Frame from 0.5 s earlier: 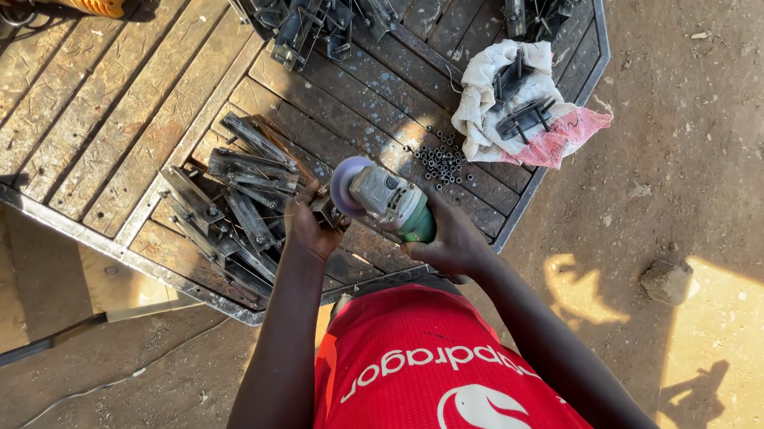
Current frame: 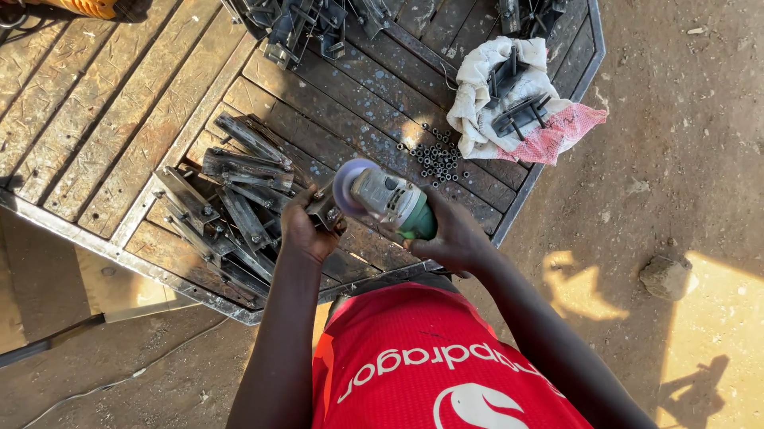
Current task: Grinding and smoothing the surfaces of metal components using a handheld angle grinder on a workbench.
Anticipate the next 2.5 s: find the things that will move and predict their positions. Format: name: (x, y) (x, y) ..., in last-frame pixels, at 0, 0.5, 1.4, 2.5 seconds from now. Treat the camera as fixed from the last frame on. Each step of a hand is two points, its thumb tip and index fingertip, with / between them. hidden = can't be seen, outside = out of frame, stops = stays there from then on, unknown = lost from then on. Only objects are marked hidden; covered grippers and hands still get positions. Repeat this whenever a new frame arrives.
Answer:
left hand: (313, 192)/(320, 197) (316, 187)/(325, 191) (316, 187)/(326, 189) (315, 181)/(332, 180)

